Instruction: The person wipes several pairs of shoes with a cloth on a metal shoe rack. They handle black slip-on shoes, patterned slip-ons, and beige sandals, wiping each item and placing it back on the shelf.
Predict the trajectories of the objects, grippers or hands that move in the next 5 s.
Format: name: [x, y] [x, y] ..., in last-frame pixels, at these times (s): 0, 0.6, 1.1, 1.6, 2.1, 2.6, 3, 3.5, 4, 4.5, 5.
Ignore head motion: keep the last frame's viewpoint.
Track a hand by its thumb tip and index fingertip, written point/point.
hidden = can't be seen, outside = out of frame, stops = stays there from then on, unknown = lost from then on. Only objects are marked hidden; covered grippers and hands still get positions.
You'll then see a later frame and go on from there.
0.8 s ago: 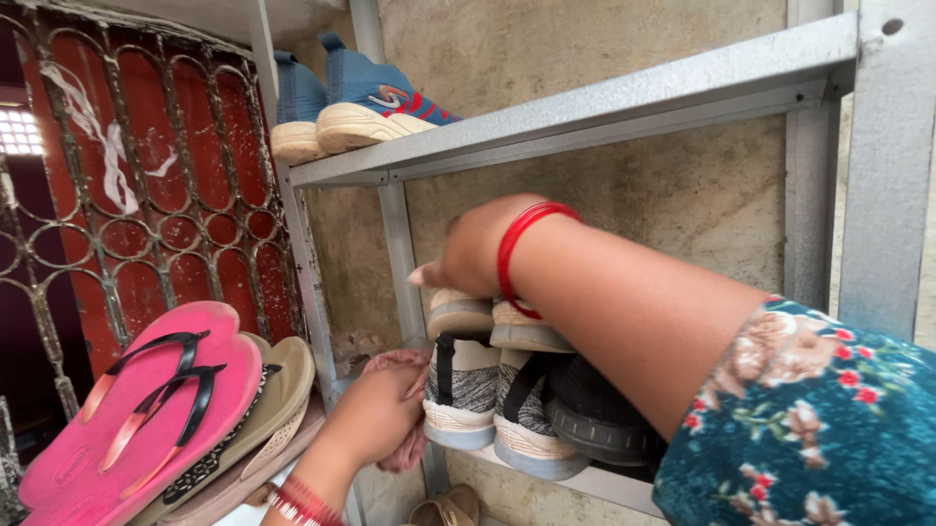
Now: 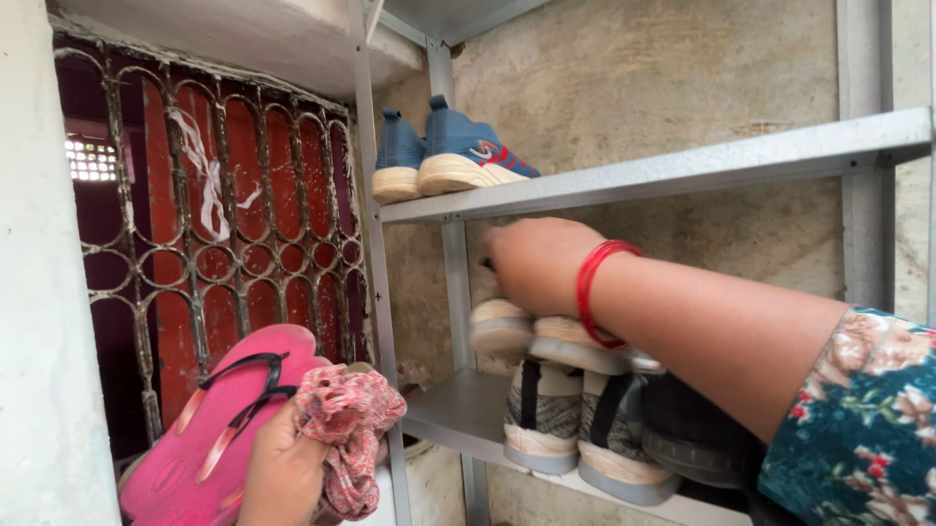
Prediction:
pink patterned cloth: [348, 428] [428, 439] hidden hidden hidden hidden hidden hidden hidden hidden hidden
grey knit sneaker with black heel tab: [500, 324] [413, 354] [425, 348] [436, 344] [423, 320] [363, 163] [550, 85] [540, 120] [536, 110] [547, 119] [551, 108]
grey knit sneaker with black heel tab: [582, 342] [506, 332] [521, 332] [536, 333] [462, 342] [522, 98] [611, 99] [616, 117] [643, 91] [633, 99] [628, 89]
left hand: [336, 412]/[345, 383] [376, 387]/[387, 365] [431, 365]/[432, 354] [440, 348]/[437, 341] [423, 342]/[410, 326] [374, 169]/[324, 164] [556, 45]/[540, 9] [531, 28]/[509, 28] [543, 87]/[507, 14] [510, 124]/[522, 95] [516, 146]/[540, 104]
right hand: [505, 277]/[501, 265] [404, 309]/[403, 296] [409, 378]/[414, 339] [462, 348]/[466, 338] [466, 353]/[455, 340] outside [632, 17]/outside [635, 35]/[622, 7] [620, 148]/[614, 44] [642, 148]/[639, 94] [626, 163]/[607, 93]

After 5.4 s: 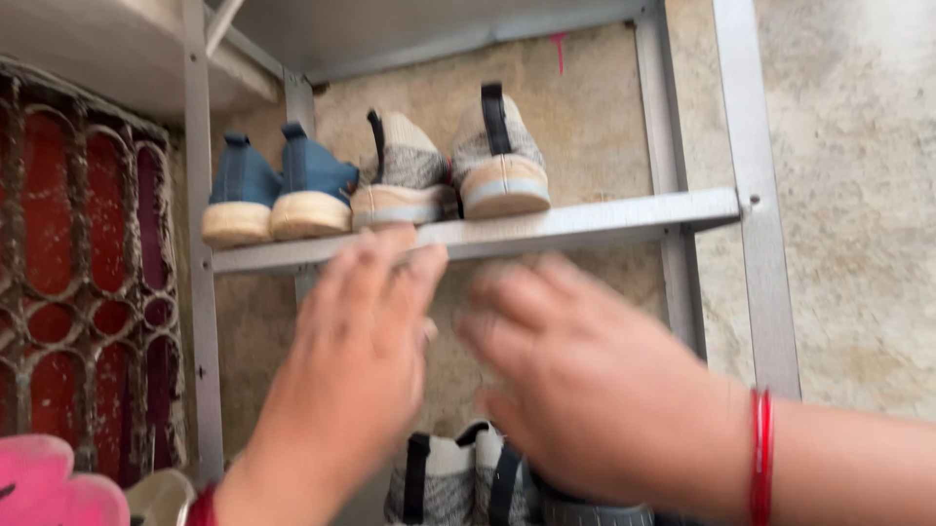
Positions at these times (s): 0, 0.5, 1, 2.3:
grey knit sneaker with black heel tab: [431, 479] [459, 471] [293, 515] [229, 519]
grey knit sneaker with black heel tab: [502, 479] [466, 486] [437, 492] [357, 512]
left hand: [421, 329]/[431, 260] outside/[439, 471] [263, 515]/[282, 482] [359, 502]/[333, 449]
right hand: [490, 409]/[479, 337] outside/[467, 487] outside outside/[595, 460]

